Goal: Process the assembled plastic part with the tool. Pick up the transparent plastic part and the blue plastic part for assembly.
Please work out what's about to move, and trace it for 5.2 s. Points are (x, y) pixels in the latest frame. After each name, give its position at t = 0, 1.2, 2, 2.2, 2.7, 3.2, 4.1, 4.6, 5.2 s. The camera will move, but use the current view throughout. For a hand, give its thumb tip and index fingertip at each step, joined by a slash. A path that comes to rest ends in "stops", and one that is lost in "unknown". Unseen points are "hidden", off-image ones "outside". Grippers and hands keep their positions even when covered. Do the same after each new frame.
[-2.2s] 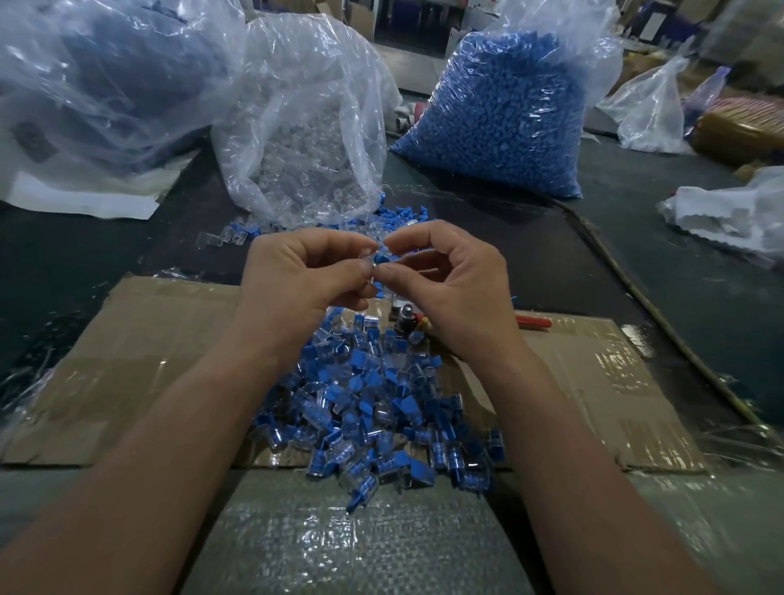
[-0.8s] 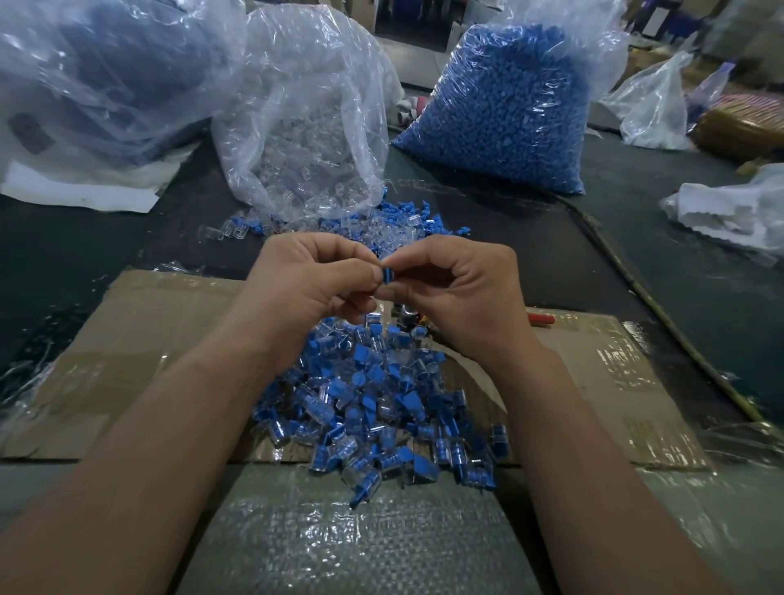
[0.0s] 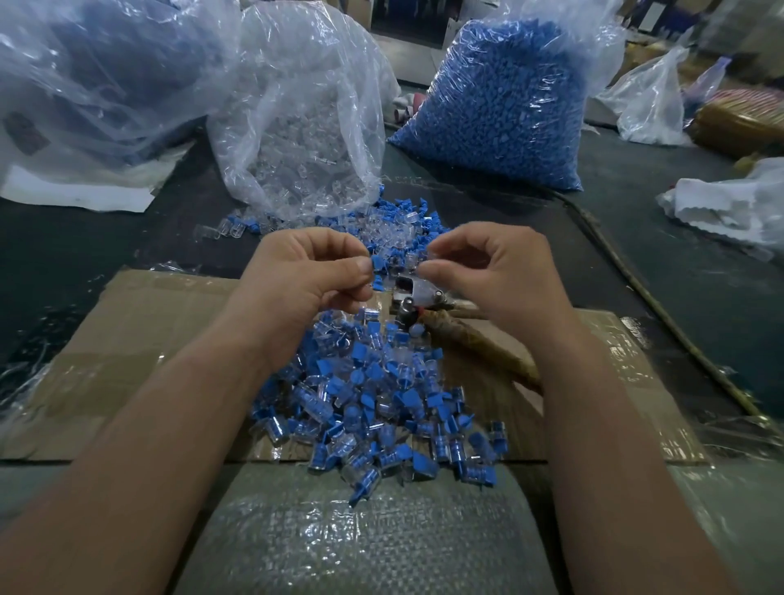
metal pliers with taped handle: (448, 319) (436, 255) (407, 264) (408, 265) (407, 266) (404, 267) (441, 314) (448, 320) (454, 325)
small blue and clear plastic part: (371, 264) (357, 245) (352, 238) (352, 236) (348, 231) (347, 233) hidden hidden hidden
left hand: (373, 270)/(372, 263) (353, 248)/(353, 244) (348, 236)/(353, 233) (346, 237)/(350, 233) (345, 233)/(346, 229) (344, 235)/(346, 233) (428, 353)/(428, 345) (360, 266)/(364, 242) (368, 263)/(365, 244)
right hand: (411, 273)/(418, 255) (442, 285)/(450, 274) (408, 300)/(407, 282) (408, 300)/(406, 281) (406, 299)/(406, 282) (407, 298)/(402, 287) (428, 350)/(435, 297) (431, 338)/(427, 293) (443, 311)/(443, 286)

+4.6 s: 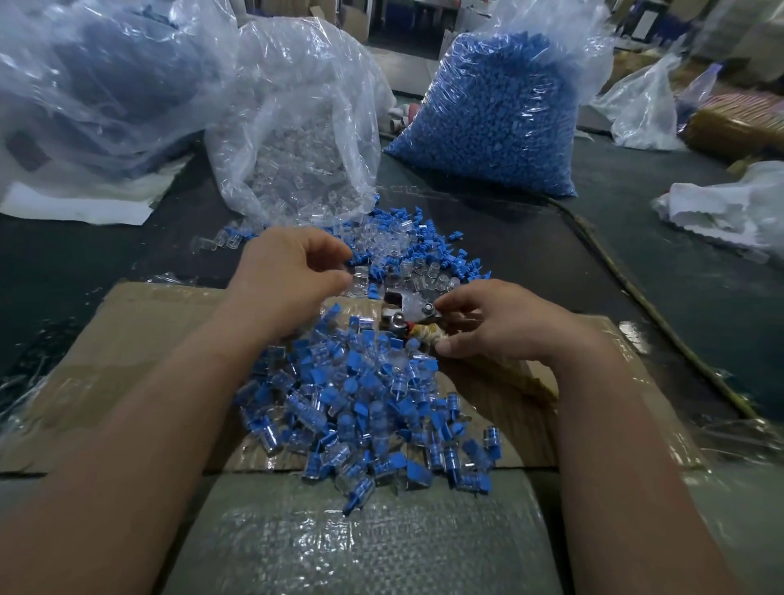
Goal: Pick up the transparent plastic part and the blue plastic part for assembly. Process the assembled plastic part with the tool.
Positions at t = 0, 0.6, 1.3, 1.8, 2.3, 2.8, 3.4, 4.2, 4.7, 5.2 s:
small blue and clear plastic part: hidden hidden hidden hidden (372, 282) (379, 262) (381, 272) (382, 279) (374, 269) (371, 267)
left hand: (354, 275)/(358, 251) (363, 271)/(361, 253) (369, 278)/(375, 258) (360, 265)/(363, 242) (363, 282)/(376, 262) (379, 258)/(378, 230) (379, 288)/(373, 249) (382, 291)/(382, 272) (391, 280)/(379, 254) (368, 281)/(378, 258)
right hand: (426, 345)/(422, 301) (438, 318)/(438, 293) (436, 319)/(438, 297) (436, 320)/(439, 300) (435, 318)/(438, 298) (369, 277)/(382, 247) (380, 269)/(388, 266) (382, 277)/(393, 290) (376, 281)/(371, 258) (377, 284)/(374, 263)

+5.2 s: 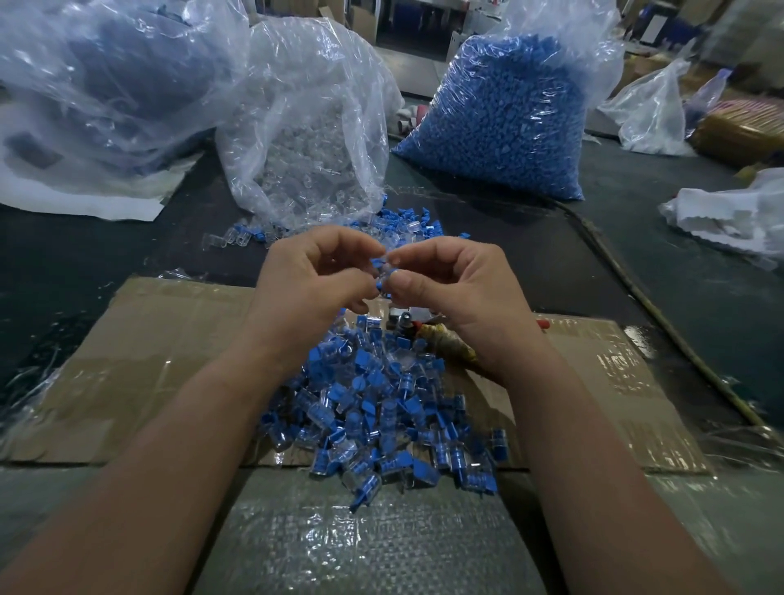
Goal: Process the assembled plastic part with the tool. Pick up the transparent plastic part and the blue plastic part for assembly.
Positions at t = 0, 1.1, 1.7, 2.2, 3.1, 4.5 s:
metal pliers with taped handle: (439, 335) (439, 335) (439, 335) (439, 335) (450, 334) (416, 275)
small blue and clear plastic part: (381, 266) (389, 271) (390, 273) (385, 279) (358, 259) (355, 240)
left hand: (377, 280)/(388, 257) (380, 274)/(387, 268) (385, 279)/(395, 276) (381, 284)/(383, 278) (354, 263)/(360, 256) (352, 244)/(354, 239)
right hand: (386, 282)/(383, 262) (377, 288)/(382, 246) (378, 283)/(379, 243) (376, 290)/(377, 249) (447, 374)/(444, 308) (417, 311)/(417, 281)

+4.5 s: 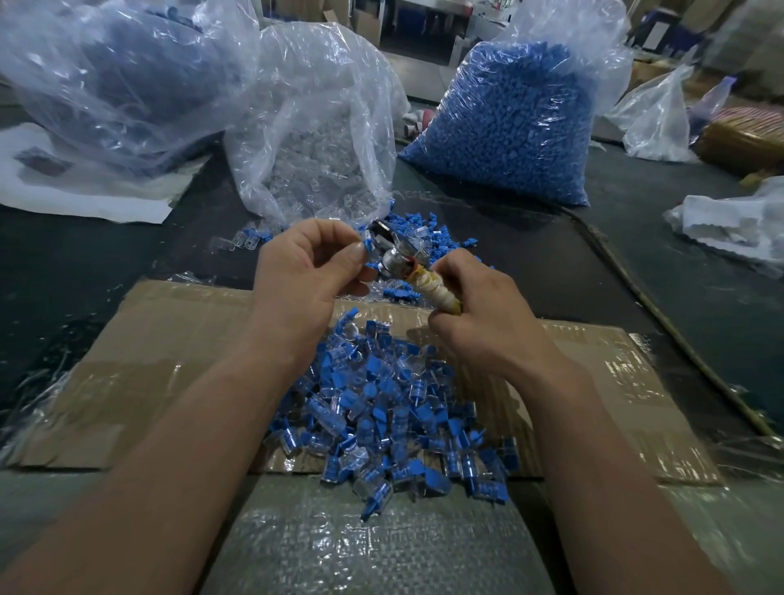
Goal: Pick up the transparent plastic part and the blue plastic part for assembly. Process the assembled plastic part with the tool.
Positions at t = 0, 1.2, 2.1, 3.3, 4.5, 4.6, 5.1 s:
metal pliers with taped handle: (428, 281) (422, 285) (456, 327) (427, 330) stops
left hand: (363, 249)/(366, 244) (362, 252)/(364, 248) (408, 367)/(414, 340) (364, 260)/(355, 249) (400, 280)/(394, 269) (385, 261)/(385, 260) (382, 275)/(381, 257)
right hand: (427, 317)/(427, 287) (423, 316)/(425, 307) (443, 362)/(447, 307) (441, 319)/(448, 306) (383, 293)/(380, 257) (383, 289)/(386, 264) (392, 278)/(396, 255)

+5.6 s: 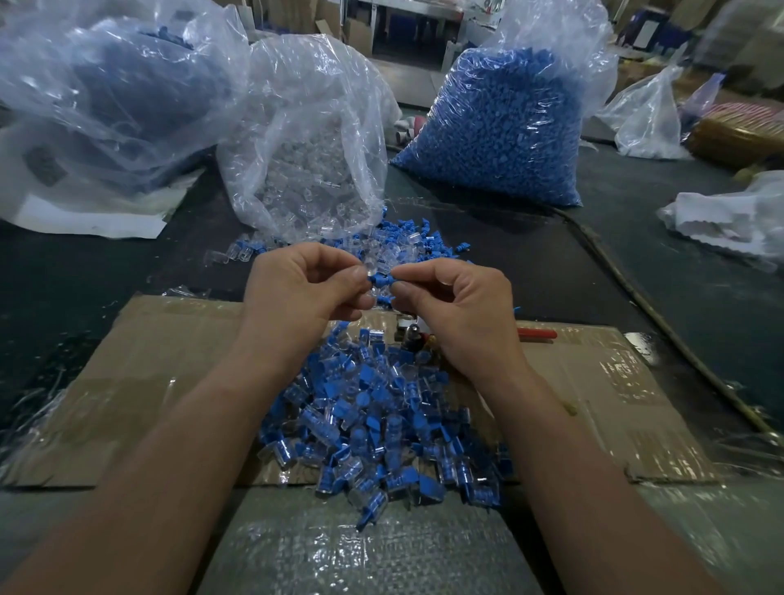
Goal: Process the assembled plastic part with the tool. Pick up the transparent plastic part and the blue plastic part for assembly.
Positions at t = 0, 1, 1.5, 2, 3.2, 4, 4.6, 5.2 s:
metal pliers with taped handle: (420, 339) (420, 339) (420, 339) (420, 339) (420, 339) (456, 343) (453, 293) (421, 283)
small blue and clear plastic part: (380, 280) (384, 282) (388, 281) (390, 281) (387, 292) (358, 271) (356, 265) (356, 254)
left hand: (367, 273)/(365, 267) (379, 284)/(392, 279) (386, 292)/(384, 278) (383, 294)/(387, 279) (385, 294)/(384, 288) (356, 275)/(354, 266) (354, 271)/(352, 262) (356, 257)/(353, 249)
right hand: (385, 287)/(384, 270) (374, 288)/(376, 258) (380, 292)/(384, 250) (392, 285)/(388, 251) (388, 290)/(383, 267) (459, 385)/(451, 318) (468, 317)/(464, 303) (421, 321)/(420, 287)

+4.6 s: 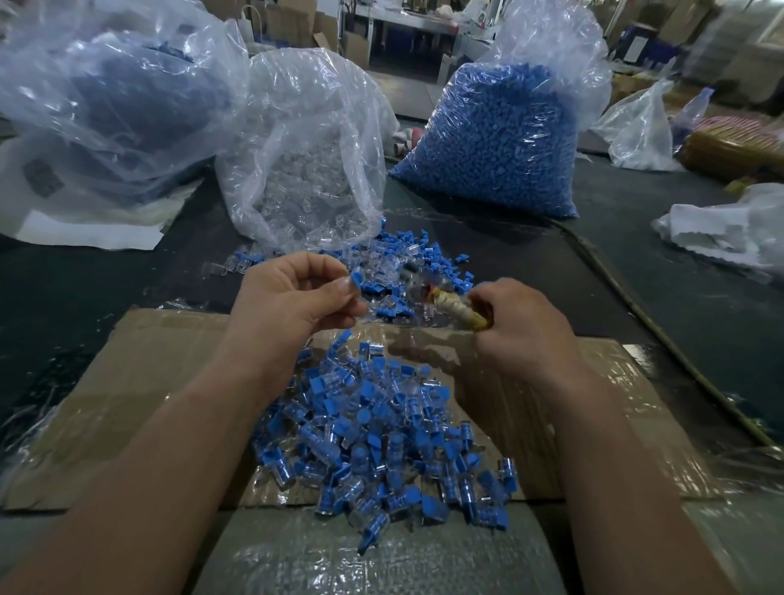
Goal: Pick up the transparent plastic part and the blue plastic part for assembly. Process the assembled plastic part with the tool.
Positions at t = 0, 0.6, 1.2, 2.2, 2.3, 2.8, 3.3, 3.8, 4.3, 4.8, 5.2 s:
metal pliers with taped handle: (453, 305) (421, 297) (413, 302) (436, 345) (437, 346) (437, 350) (447, 356) stops
small blue and clear plastic part: hidden hidden hidden hidden hidden hidden hidden hidden hidden (373, 274) (385, 299)
left hand: (354, 285)/(352, 276) (356, 271)/(354, 263) (354, 273)/(354, 268) (394, 382)/(399, 371) (394, 385)/(399, 372) (368, 310)/(368, 312) (370, 290)/(375, 247) (356, 293)/(364, 287) (345, 298)/(359, 261) (373, 280)/(374, 255) (390, 312)/(400, 266)
right hand: (468, 329)/(464, 316) (421, 335)/(420, 300) (420, 337)/(415, 321) (439, 375)/(423, 321) (434, 383)/(423, 324) (431, 342)/(429, 326) (466, 304)/(453, 302) (462, 308)/(454, 306) (455, 310)/(449, 307) (452, 298)/(441, 292) (385, 306)/(373, 282)

